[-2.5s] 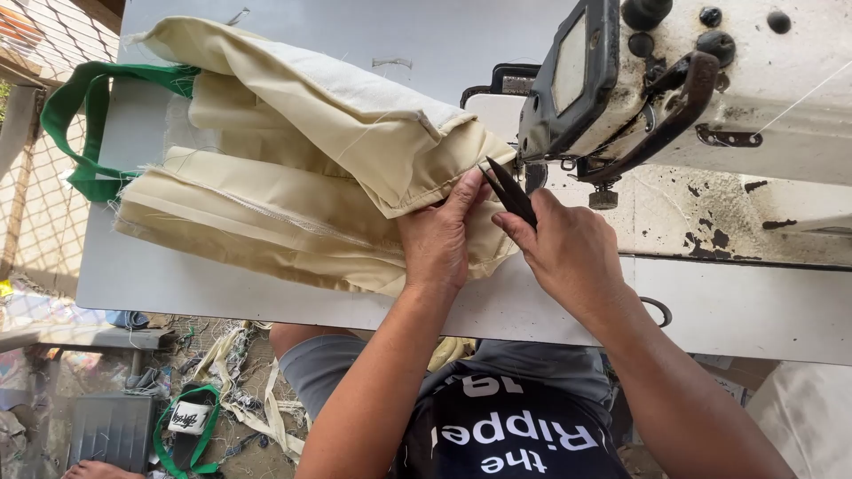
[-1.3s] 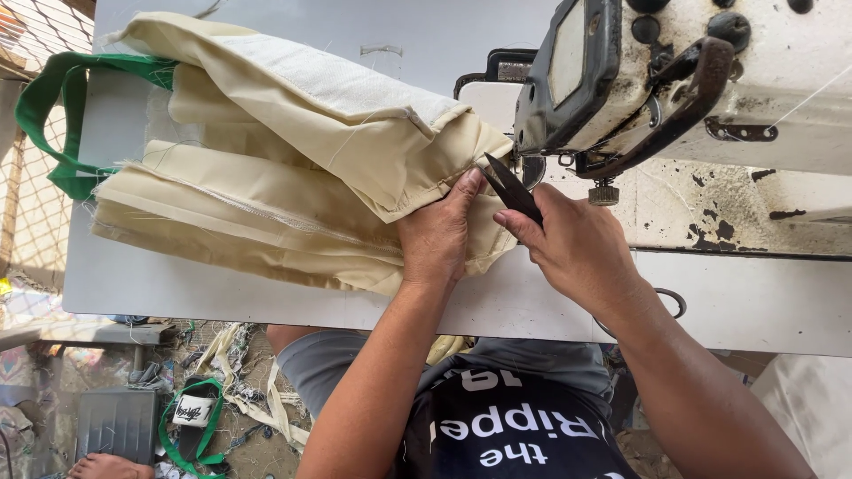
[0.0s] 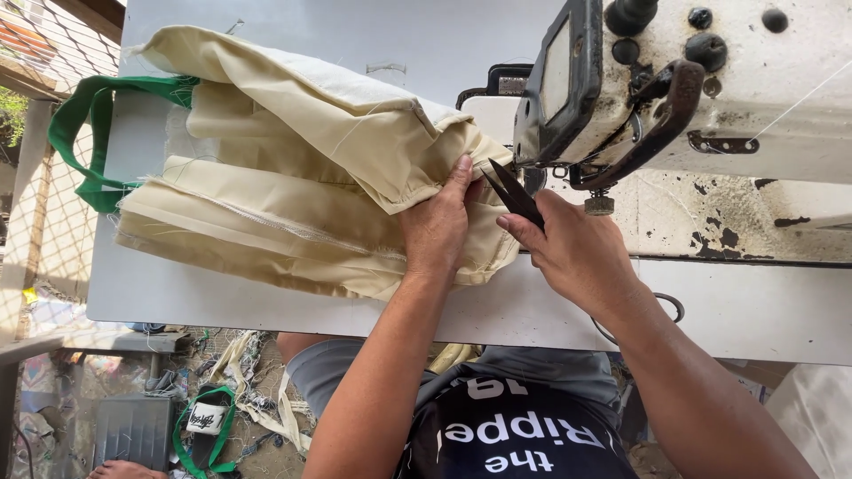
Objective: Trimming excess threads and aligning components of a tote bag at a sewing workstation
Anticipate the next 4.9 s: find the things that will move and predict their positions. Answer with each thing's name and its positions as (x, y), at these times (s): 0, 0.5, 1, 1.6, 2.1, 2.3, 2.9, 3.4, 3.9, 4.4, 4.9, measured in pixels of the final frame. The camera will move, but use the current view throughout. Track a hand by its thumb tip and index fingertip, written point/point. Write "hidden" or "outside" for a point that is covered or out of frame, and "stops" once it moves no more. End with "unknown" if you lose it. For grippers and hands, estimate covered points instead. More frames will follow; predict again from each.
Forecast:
large black scissors: (537, 217) (529, 217) (527, 218) (525, 218) (525, 218) (525, 219) (530, 218) (529, 218) (531, 218) (531, 220) (520, 237)
left hand: (463, 143)/(436, 143) (448, 146)/(429, 144) (449, 149)/(429, 143) (452, 150)/(433, 142) (455, 151)/(434, 143) (454, 150)/(433, 143) (473, 172)/(450, 155) (476, 181)/(453, 155) (486, 178)/(462, 160) (455, 192)/(436, 175) (449, 203)/(429, 183)
right hand: (509, 211)/(537, 233) (499, 215)/(529, 232) (499, 217)/(530, 233) (498, 215)/(527, 232) (500, 214)/(528, 232) (498, 215)/(528, 232) (502, 214)/(530, 231) (504, 216)/(530, 231) (502, 214)/(529, 228) (502, 215)/(528, 233) (484, 236)/(516, 248)

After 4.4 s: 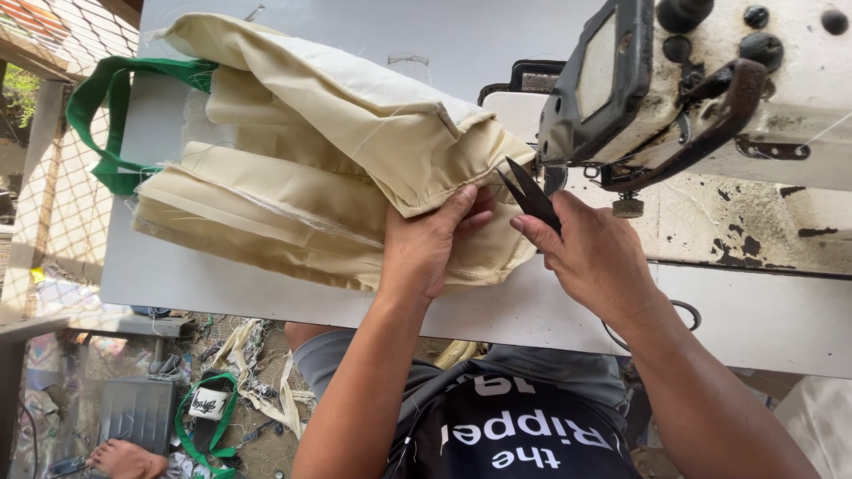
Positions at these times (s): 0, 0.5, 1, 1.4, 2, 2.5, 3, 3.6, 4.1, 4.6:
large black scissors: (551, 220) (539, 236) (525, 238) (524, 241) (522, 240) (525, 235) (528, 238) (517, 241) stops
left hand: (475, 188)/(456, 170) (468, 199)/(448, 178) (454, 195)/(450, 183) (455, 200)/(452, 190) (446, 197)/(458, 194) (443, 197)/(459, 194) (451, 200)/(461, 198) (452, 200)/(460, 198) (452, 196)/(464, 204) (453, 197)/(468, 201)
right hand: (522, 214)/(547, 233) (504, 234)/(534, 248) (490, 238)/(518, 256) (486, 242)/(517, 259) (484, 239)/(514, 257) (491, 236)/(518, 254) (492, 236)/(520, 256) (480, 241)/(509, 259) (482, 241)/(512, 256) (484, 234)/(520, 247)

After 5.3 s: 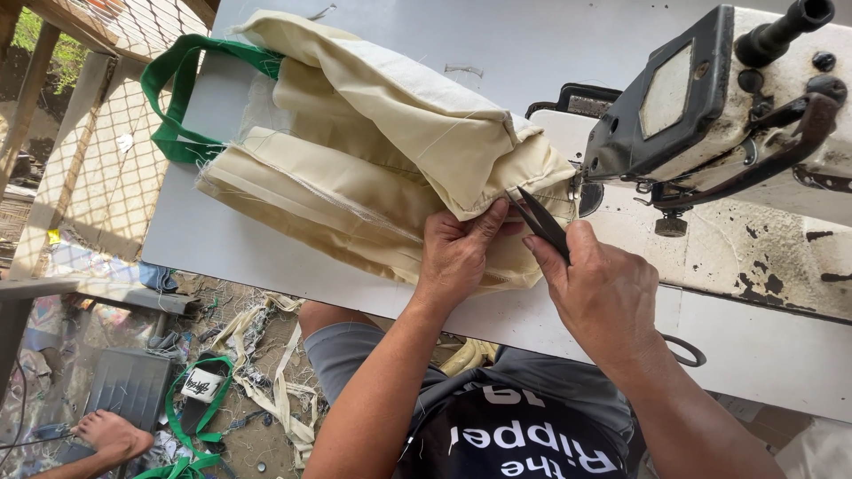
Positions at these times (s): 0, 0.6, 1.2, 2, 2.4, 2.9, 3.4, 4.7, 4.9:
right hand: (536, 239)/(565, 261) (530, 243)/(580, 264) (526, 241)/(552, 261) (530, 236)/(561, 257) (535, 230)/(568, 253) (531, 236)/(563, 257) (530, 240)/(561, 260) (528, 244)/(547, 268) (526, 243)/(544, 265)

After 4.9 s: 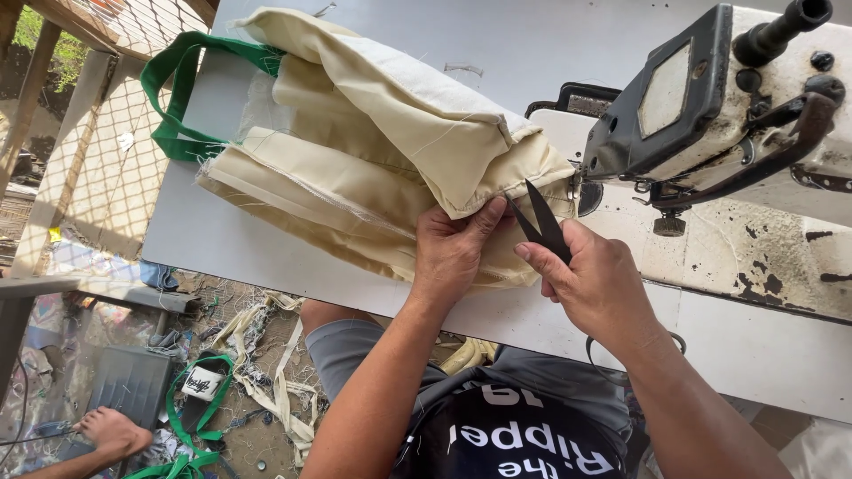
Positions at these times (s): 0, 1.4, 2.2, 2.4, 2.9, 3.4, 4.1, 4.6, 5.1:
left hand: (504, 202)/(507, 202) (502, 203)/(507, 205) (479, 194)/(483, 201) (486, 188)/(490, 186) (487, 190)/(494, 193) (485, 188)/(492, 190) (484, 189)/(494, 191) (484, 190)/(492, 196) (473, 184)/(485, 194)

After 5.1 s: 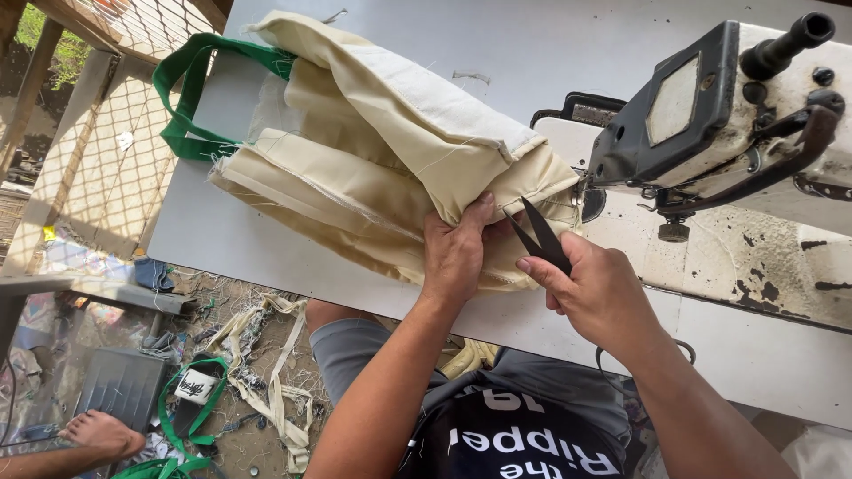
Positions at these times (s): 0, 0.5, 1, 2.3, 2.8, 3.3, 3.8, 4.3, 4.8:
left hand: (482, 187)/(493, 197) (498, 195)/(505, 200) (514, 211)/(505, 195) (513, 209)/(506, 196) (519, 209)/(511, 198) (507, 198)/(511, 197) (493, 192)/(504, 196) (504, 194)/(508, 194) (504, 195)/(510, 197)

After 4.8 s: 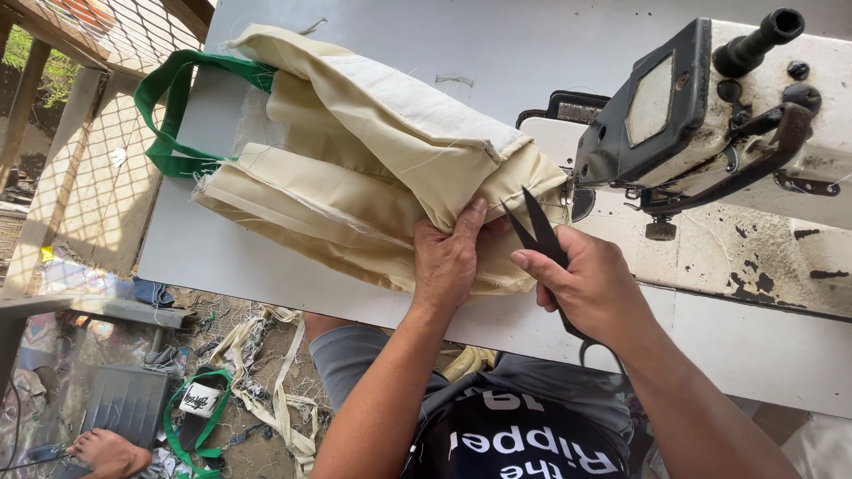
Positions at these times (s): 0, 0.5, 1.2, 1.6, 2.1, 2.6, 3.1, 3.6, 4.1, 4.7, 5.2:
cream tote bag with green handles: (377, 165) (373, 164) (364, 181) (363, 180) (366, 181) (360, 174) (357, 170) (360, 175) (369, 186) (348, 190) (366, 194)
large black scissors: (558, 261) (698, 253) (744, 281) (744, 281) (744, 281) (744, 281) (744, 281) (744, 281) (744, 281) (744, 281) (727, 269)
left hand: (492, 199)/(498, 201) (494, 211)/(500, 215) (523, 249)/(505, 262) (518, 248)/(524, 251) (496, 238)/(506, 257) (492, 238)/(509, 243) (486, 236)/(502, 246) (500, 263)/(504, 242) (485, 160)/(483, 192) (471, 162)/(475, 192) (464, 173)/(456, 194)
right hand: (516, 256)/(535, 280) (672, 250)/(706, 256) (541, 249)/(538, 252) (554, 235)/(549, 238) (600, 263)/(605, 269) (552, 212)/(546, 200) (533, 219)/(527, 197) (536, 209)/(526, 197) (530, 208)/(526, 184) (492, 194)/(487, 189) (690, 254)/(714, 232)

